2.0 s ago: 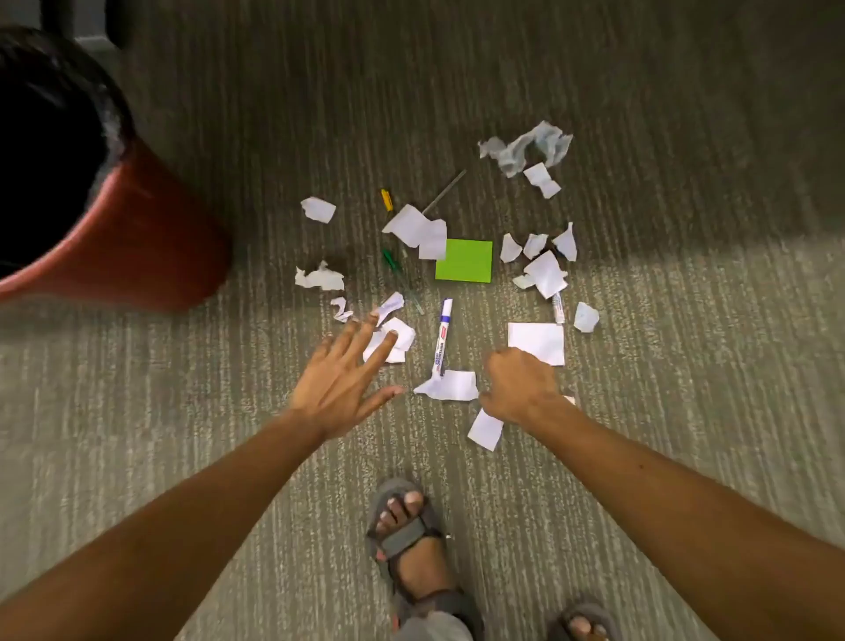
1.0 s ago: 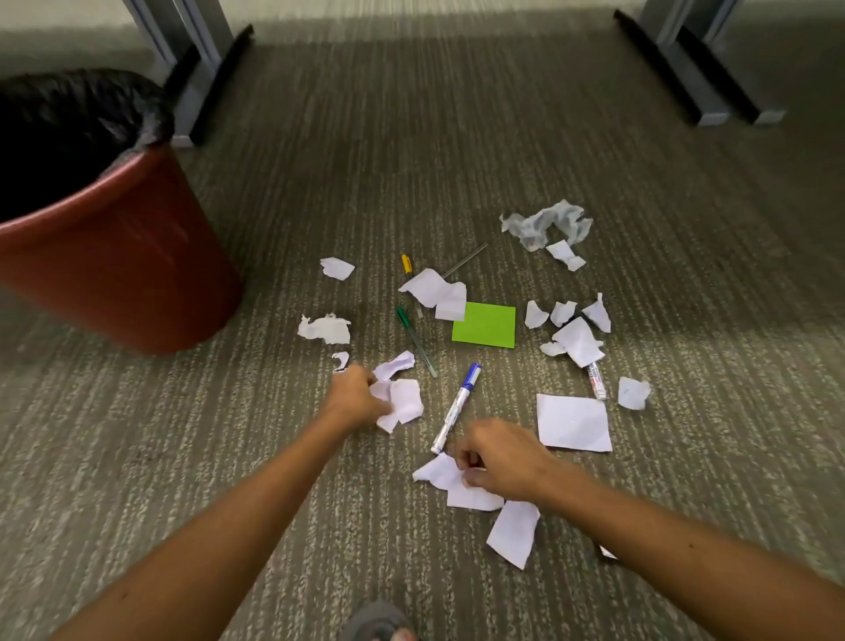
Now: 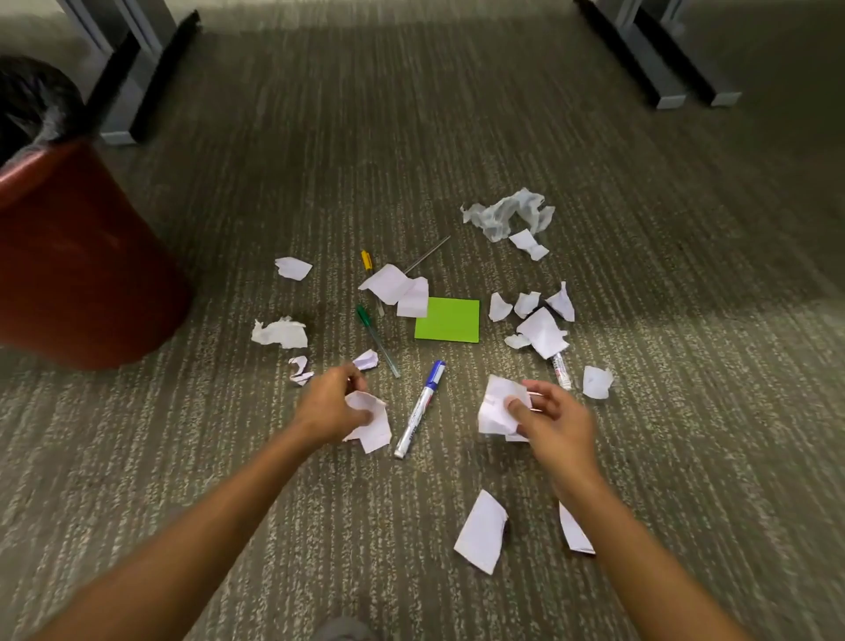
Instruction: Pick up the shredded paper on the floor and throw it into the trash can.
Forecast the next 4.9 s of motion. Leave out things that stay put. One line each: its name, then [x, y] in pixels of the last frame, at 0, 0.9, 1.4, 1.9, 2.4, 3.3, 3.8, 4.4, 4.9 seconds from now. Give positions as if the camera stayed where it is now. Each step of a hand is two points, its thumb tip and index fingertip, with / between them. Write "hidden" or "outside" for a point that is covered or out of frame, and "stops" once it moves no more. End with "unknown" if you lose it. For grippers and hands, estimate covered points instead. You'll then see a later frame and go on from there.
torn white paper piece: [370, 422] [361, 377] [397, 370] [437, 407] [412, 390] [392, 369] [391, 367] [364, 366] [350, 368]
torn white paper piece: [502, 404] [529, 418] [527, 416] [441, 364] [426, 362] [394, 356] [394, 358] [371, 355] [357, 358]
rectangular white paper sheet: [526, 426] [526, 426] [525, 415] [446, 369] [420, 365] [394, 359] [393, 359] [367, 358] [352, 360]
squarish white paper scrap: [543, 332] [543, 332] [543, 332] [543, 332] [543, 332] [542, 324] [515, 340] [523, 294] [490, 313]
tiny white paper scrap: [516, 341] [516, 341] [516, 341] [516, 341] [516, 341] [516, 341] [502, 351] hidden hidden
left hand: [368, 419]/[363, 400] [364, 380]/[351, 360] [406, 370]/[395, 360] [447, 392]/[452, 375] [424, 375]/[421, 362] [396, 368]/[392, 356] [395, 368]/[391, 356] [371, 367]/[367, 356] [355, 370]/[350, 359]
right hand: [507, 403]/[518, 388] [543, 417]/[546, 414] [539, 419]/[541, 414] [452, 380]/[468, 359] [426, 374]/[448, 365] [538, 327]/[545, 309] [512, 341]/[513, 337] [515, 296]/[530, 281] [487, 319]/[502, 301]

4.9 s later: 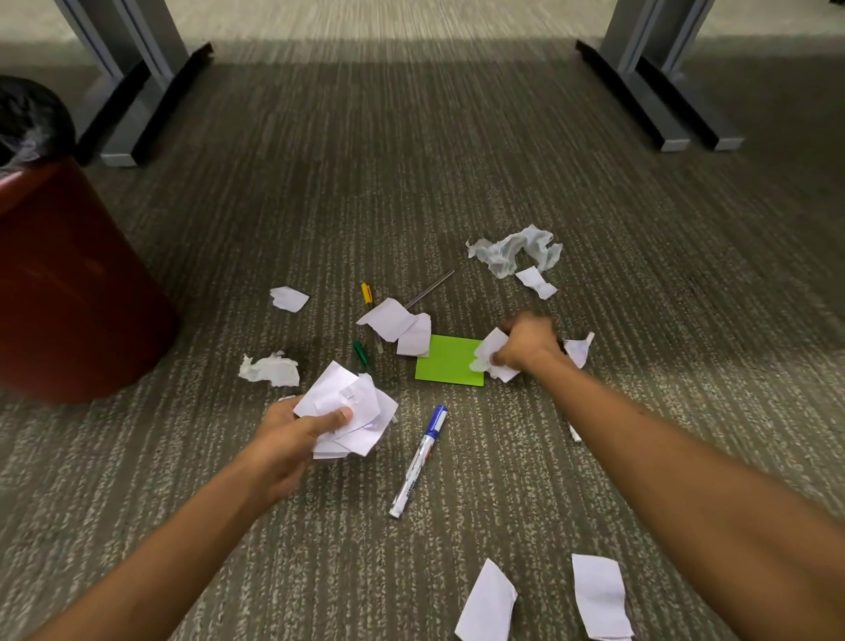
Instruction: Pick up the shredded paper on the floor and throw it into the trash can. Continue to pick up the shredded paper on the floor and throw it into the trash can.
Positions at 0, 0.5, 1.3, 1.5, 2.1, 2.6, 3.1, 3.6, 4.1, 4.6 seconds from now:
torn white paper piece: [343, 416] [347, 408] [326, 398] [309, 396] outside outside hidden hidden hidden hidden
rectangular white paper sheet: [346, 407] [348, 400] [325, 394] [308, 392] outside outside hidden hidden hidden hidden
squarish white paper scrap: [495, 354] [589, 345] [573, 352] [574, 328] outside outside hidden hidden hidden hidden
ragged white tissue piece: [269, 370] [269, 370] [269, 370] [269, 370] [269, 370] [269, 370] [269, 370] [275, 371] [281, 372] [289, 398]
left hand: [349, 416]/[344, 404] [349, 406]/[342, 395] [301, 395]/[319, 380] [279, 398]/[295, 381] outside outside [36, 213]/[9, 159] [326, 378]/[332, 340] [268, 386]/[274, 368] [297, 406]/[298, 382]
right hand: [492, 361]/[508, 342] [578, 342]/[612, 337] [567, 350]/[587, 356] [563, 340]/[580, 333] outside outside [70, 226]/[79, 157] [418, 331]/[425, 290] [461, 445]/[470, 425] [521, 429]/[527, 428]

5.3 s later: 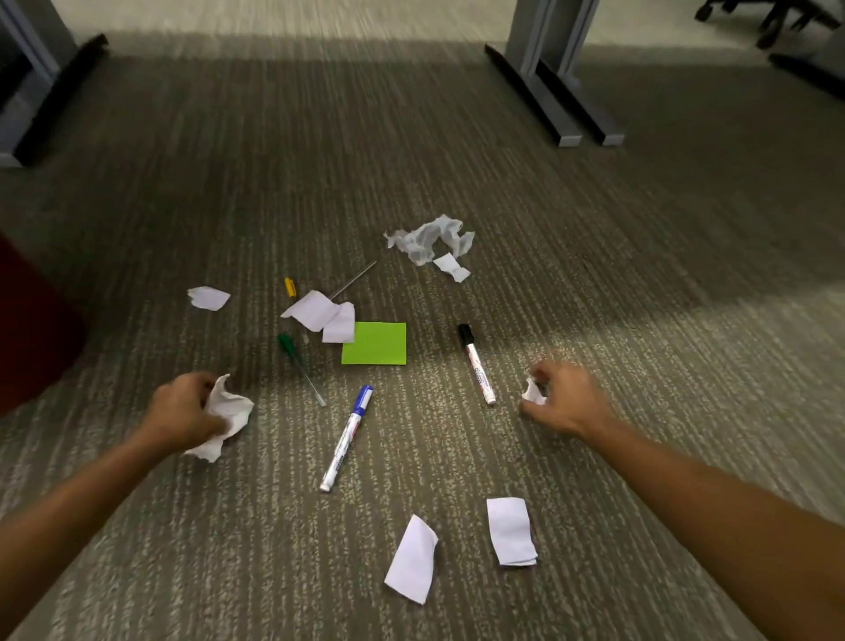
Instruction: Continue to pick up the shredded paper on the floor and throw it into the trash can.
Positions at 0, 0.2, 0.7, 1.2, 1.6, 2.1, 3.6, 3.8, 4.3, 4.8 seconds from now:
ragged white tissue piece: [222, 418] [226, 391] [410, 518] [433, 537] [399, 539] [3, 315] hidden hidden hidden hidden
crinkled white paper scrap: [533, 391] [541, 409] [525, 522] [516, 520] hidden hidden hidden hidden hidden hidden
long white paper piece: [412, 559] [412, 559] [412, 559] [415, 573] [403, 553] [0, 302] hidden hidden hidden hidden
folded white paper piece: [511, 531] [511, 531] [511, 531] [509, 532] [498, 513] [174, 270] hidden hidden hidden hidden
white paper scrap: [310, 311] [310, 311] [310, 311] [310, 311] [310, 311] [310, 311] [310, 311] [310, 311] [322, 314] [280, 272]
rectangular white paper scrap: [339, 324] [339, 324] [339, 324] [339, 324] [339, 324] [339, 324] [339, 324] [339, 324] [340, 326] [436, 257]
left hand: [224, 427]/[222, 399] [236, 406]/[226, 372] [411, 537]/[408, 515] [415, 533]/[446, 514] [397, 523]/[420, 517] [21, 296]/[23, 275] [235, 328]/[228, 309] [265, 331]/[257, 320] [310, 323]/[325, 279] [273, 261]/[268, 260]
right hand: [519, 402]/[533, 375] [531, 404]/[532, 391] [521, 514]/[513, 499] [502, 529]/[485, 485] [497, 514]/[487, 500] [222, 276]/[221, 261] [336, 266]/[348, 263] [357, 300]/[367, 295] [340, 322]/[356, 296] [435, 254]/[445, 250]

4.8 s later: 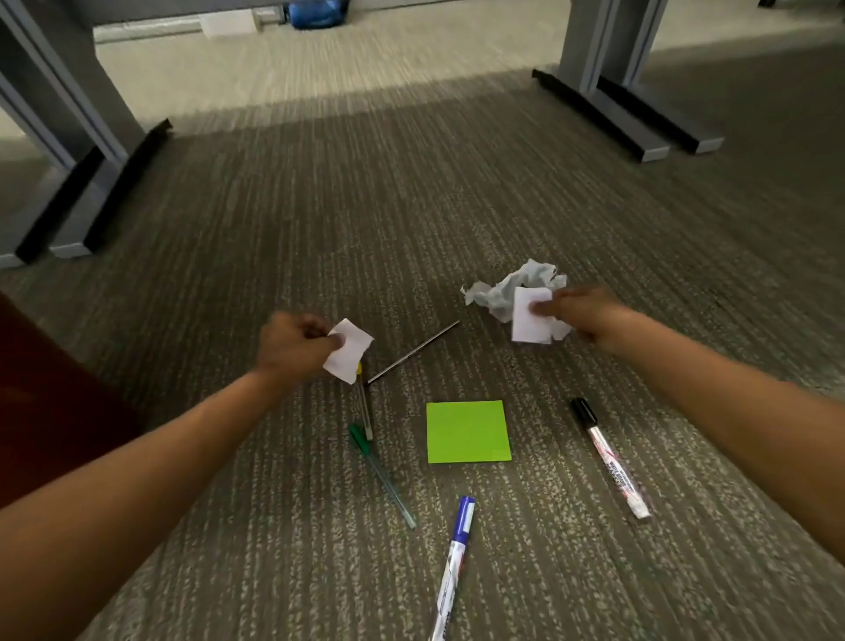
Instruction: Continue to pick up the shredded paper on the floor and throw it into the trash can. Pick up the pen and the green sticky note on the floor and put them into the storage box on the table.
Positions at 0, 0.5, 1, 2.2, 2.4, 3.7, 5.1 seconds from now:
white paper scrap: [347, 350] [291, 396] [297, 395] outside hidden hidden hidden
rectangular white paper scrap: [532, 315] [528, 354] [501, 338] outside outside hidden hidden
small white paper scrap: [284, 381] [300, 379] [311, 377] hidden hidden hidden hidden
small creased paper scrap: [560, 329] [521, 318] [487, 308] outside hidden hidden hidden
large crumpled tissue: [512, 286] [512, 286] [520, 281] outside outside hidden hidden
green-capped pen: [383, 474] [383, 474] [383, 474] [383, 474] [383, 474] [383, 474] [361, 356]
yellow-capped pen: [364, 400] [364, 400] [364, 400] [364, 400] [364, 400] [364, 400] [368, 332]
left hand: [339, 337]/[333, 335] [286, 394]/[262, 384] [280, 394]/[274, 377] outside outside [340, 456]/[321, 466] [368, 367]/[367, 373]
right hand: [532, 311]/[540, 303] [534, 346]/[532, 343] [496, 334]/[498, 291] outside outside [509, 378]/[497, 371] [560, 391]/[556, 383]

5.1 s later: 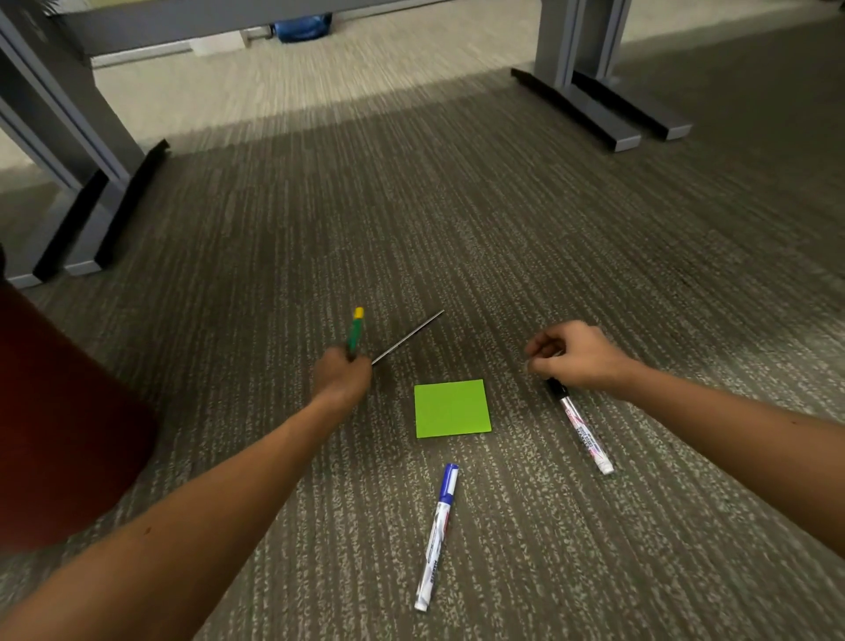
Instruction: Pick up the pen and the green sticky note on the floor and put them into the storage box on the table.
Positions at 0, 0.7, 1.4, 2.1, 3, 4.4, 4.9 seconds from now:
green-capped pen: [353, 346] [421, 365] [367, 358] hidden hidden hidden outside
yellow-capped pen: [358, 324] [437, 362] [375, 342] hidden hidden hidden outside
green sticky note pad: [452, 408] [456, 399] [487, 363] hidden hidden hidden outside
left hand: [359, 356]/[359, 362] [440, 397]/[427, 392] [371, 344]/[380, 346] unknown
right hand: [531, 366]/[528, 359] [471, 395]/[483, 373] [500, 380]/[500, 343] unknown

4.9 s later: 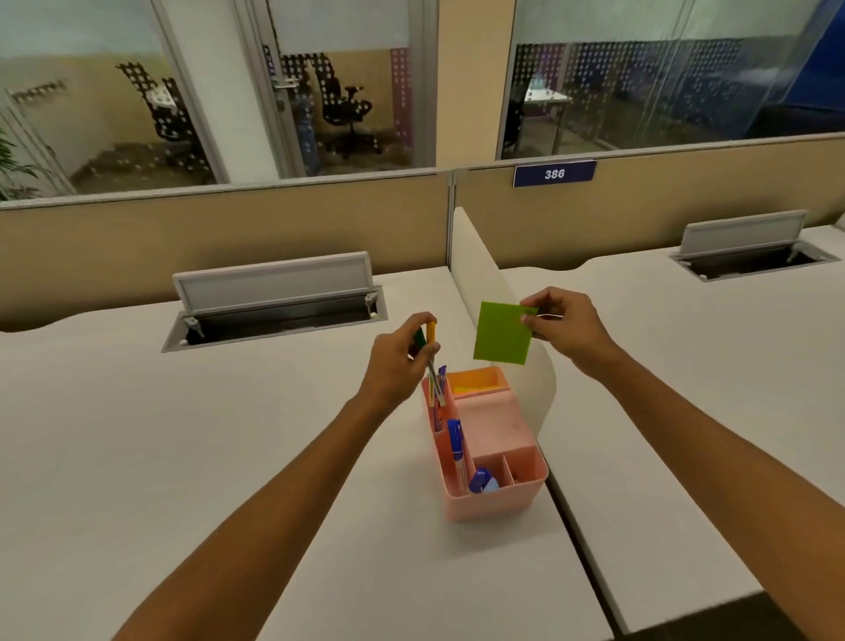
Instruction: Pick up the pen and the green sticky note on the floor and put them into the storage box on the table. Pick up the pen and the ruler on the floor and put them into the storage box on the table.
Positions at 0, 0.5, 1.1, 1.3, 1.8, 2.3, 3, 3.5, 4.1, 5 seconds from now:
green-capped pen: [429, 367] [433, 392] [432, 397] [432, 397] [432, 397] [432, 397] [432, 397] hidden hidden hidden
yellow-capped pen: [433, 359] [437, 392] [425, 394] [425, 394] [425, 394] [425, 394] [425, 394] hidden hidden hidden
green sticky note pad: [504, 332] [472, 348] [474, 386] [474, 386] [474, 386] [474, 386] [474, 386] hidden hidden hidden
left hand: [436, 344]/[433, 319] [443, 379]/[440, 367] [428, 390]/[417, 371] [421, 399]/[407, 380] [358, 501]/[343, 475] outside outside outside outside outside
right hand: [523, 321]/[522, 310] [479, 329]/[474, 320] [477, 355]/[466, 337] [475, 348]/[465, 330] [453, 374]/[455, 363] [333, 637]/[356, 587] outside outside outside outside

